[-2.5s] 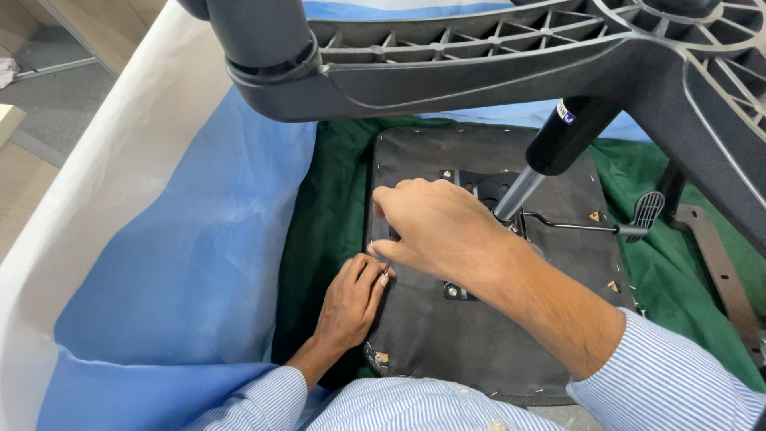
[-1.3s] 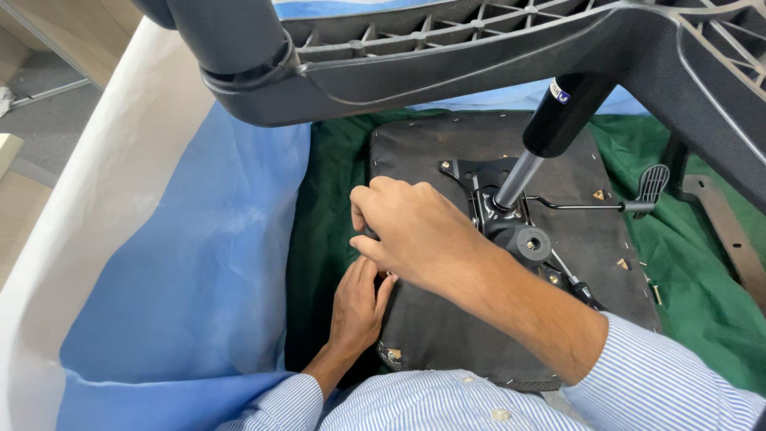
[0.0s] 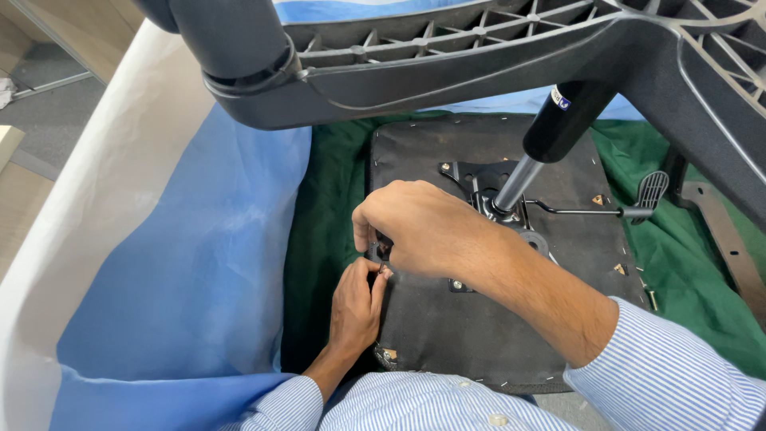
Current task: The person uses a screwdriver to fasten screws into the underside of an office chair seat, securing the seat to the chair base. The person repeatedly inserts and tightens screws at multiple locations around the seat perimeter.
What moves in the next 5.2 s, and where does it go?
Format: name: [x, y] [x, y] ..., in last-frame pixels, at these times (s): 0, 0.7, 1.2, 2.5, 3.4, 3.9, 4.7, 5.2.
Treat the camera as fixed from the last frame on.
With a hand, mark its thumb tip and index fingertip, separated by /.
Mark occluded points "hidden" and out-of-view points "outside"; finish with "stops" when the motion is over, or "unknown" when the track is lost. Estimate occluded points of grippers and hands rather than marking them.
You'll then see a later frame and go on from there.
black-handled screwdriver: [383, 245] [437, 262] [440, 269] [448, 289] [445, 333] [431, 336] [459, 293] [466, 275]
black five-legged chair base with casters: [640, 34] [640, 34] [640, 34] [640, 34] [640, 34] [640, 34] outside [758, 43]
small metal screw: [384, 269] [374, 271] [390, 263] [481, 304] [637, 267] hidden hidden hidden
left hand: [385, 272]/[379, 273] [383, 272]/[379, 273] [382, 261]/[390, 258] [460, 294]/[441, 285] [452, 289]/[412, 265] [429, 286]/[415, 273] [474, 302]/[451, 275] [438, 260]/[437, 254]
right hand: [391, 255]/[374, 245] [460, 272]/[448, 249] [449, 287]/[449, 272] [483, 311]/[473, 294] [642, 264]/[638, 259] [628, 248]/[614, 250] [600, 187]/[535, 233] [475, 285]/[479, 261]

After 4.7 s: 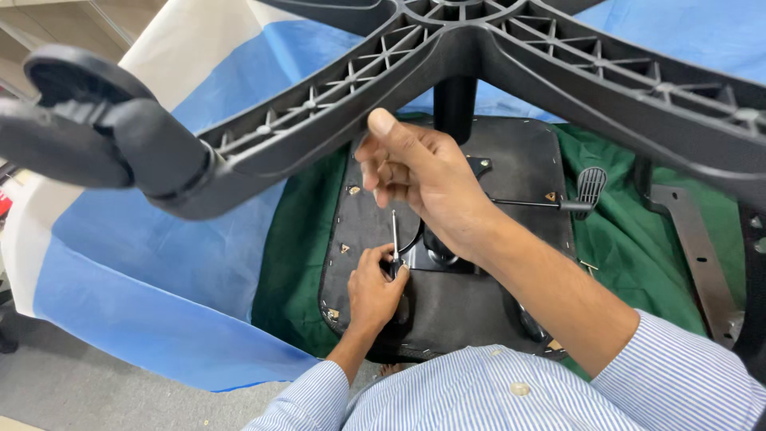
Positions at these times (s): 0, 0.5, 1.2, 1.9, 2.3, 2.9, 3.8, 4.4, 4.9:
black-handled screwdriver: [396, 261] [392, 239] [362, 224] [436, 170] [452, 156] [429, 139] [374, 159] [372, 159] [348, 141]
black five-legged chair base with casters: [455, 30] [490, 42] [482, 14] stops
left hand: [407, 268]/[392, 246] [377, 229]/[382, 228] [352, 225]/[370, 225] [347, 228]/[361, 223] [347, 234]/[356, 225] [348, 200]/[335, 184] [346, 187]/[344, 174] [350, 181]/[345, 180] [351, 187]/[345, 180]
right hand: [390, 130]/[375, 171] [384, 238]/[394, 222] [433, 198]/[422, 206] [450, 178]/[416, 183] [459, 171]/[432, 175] [460, 132]/[437, 166] [369, 155]/[380, 157] [365, 158]/[376, 152] [359, 146]/[347, 138]

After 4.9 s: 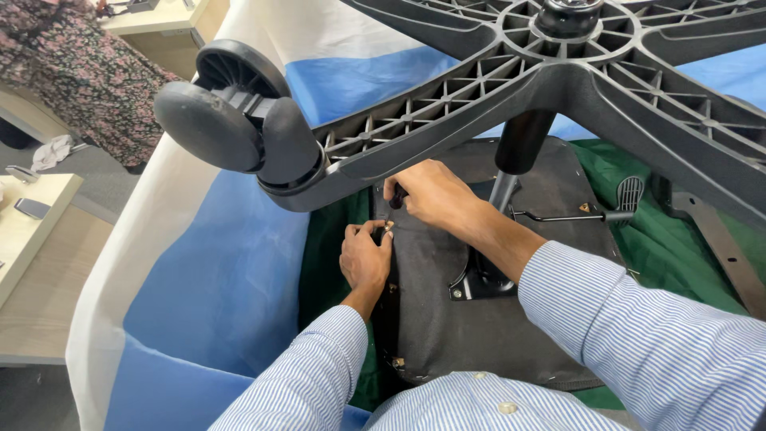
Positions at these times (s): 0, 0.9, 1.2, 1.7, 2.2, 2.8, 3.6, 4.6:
black-handled screwdriver: [397, 196] [390, 196] [378, 209] hidden hidden hidden hidden hidden
right hand: [411, 201]/[395, 193] [397, 195]/[390, 187] [377, 195]/[364, 188] [367, 187]/[358, 184] [350, 191]/[350, 177] [361, 181]/[361, 176] [371, 180]/[373, 178] [366, 192]/[364, 186]

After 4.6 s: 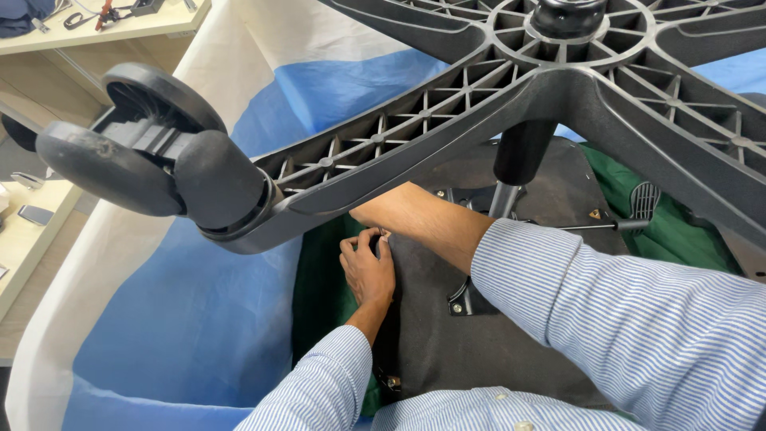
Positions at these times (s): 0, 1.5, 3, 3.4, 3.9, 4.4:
black-handled screwdriver: hidden hidden hidden hidden [365, 224] [411, 243]
left hand: [386, 241]/[379, 236] [381, 233]/[380, 233] [385, 242]/[382, 234] [387, 243]/[387, 238] [378, 248]/[354, 209] [384, 262]/[366, 245]
right hand: [363, 210]/[360, 203] [359, 206]/[355, 203] [371, 214]/[370, 206] [370, 219]/[369, 209] [361, 232]/[360, 205] [433, 224]/[433, 214]

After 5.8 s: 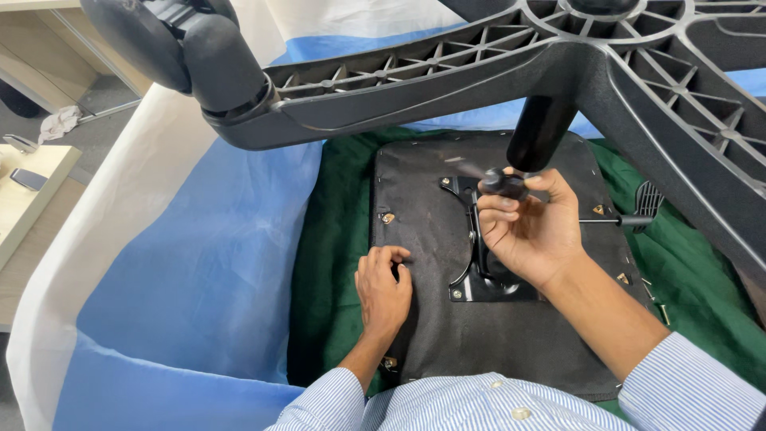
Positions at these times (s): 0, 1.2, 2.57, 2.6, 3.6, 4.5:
black-handled screwdriver: [496, 182] [429, 198] [395, 179] [395, 178] [384, 189] [384, 189]
left hand: [403, 266]/[405, 255] [399, 229]/[400, 222] [390, 213]/[386, 213] [390, 213]/[386, 213] [390, 218]/[381, 216] [390, 218]/[378, 217]
right hand: [527, 177]/[515, 175] [426, 199]/[431, 181] [389, 185]/[391, 167] [388, 184]/[389, 166] [398, 189]/[374, 179] [398, 192]/[378, 194]

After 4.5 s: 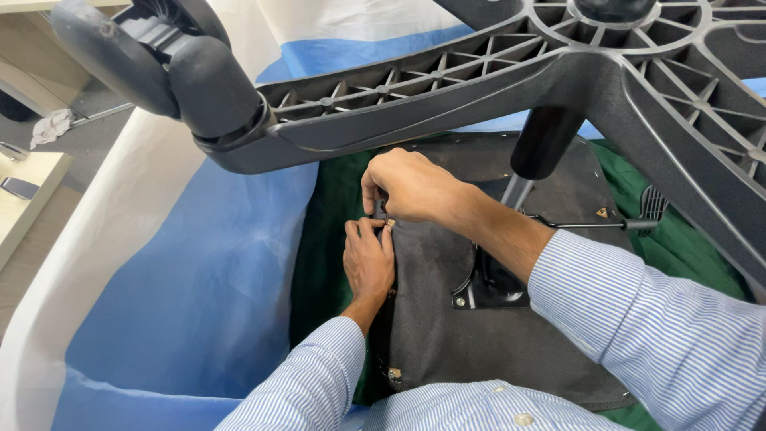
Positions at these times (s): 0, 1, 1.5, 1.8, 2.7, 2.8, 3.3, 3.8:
black-handled screwdriver: [383, 201] [385, 189] [387, 191] [389, 191] [390, 191] [391, 197] [373, 177] [355, 156]
right hand: [397, 204]/[377, 206] [403, 194]/[377, 188] [394, 194]/[378, 181] [405, 197]/[382, 192] [402, 197]/[385, 192] [403, 191]/[387, 179] [380, 198]/[360, 183] [351, 197]/[352, 176]

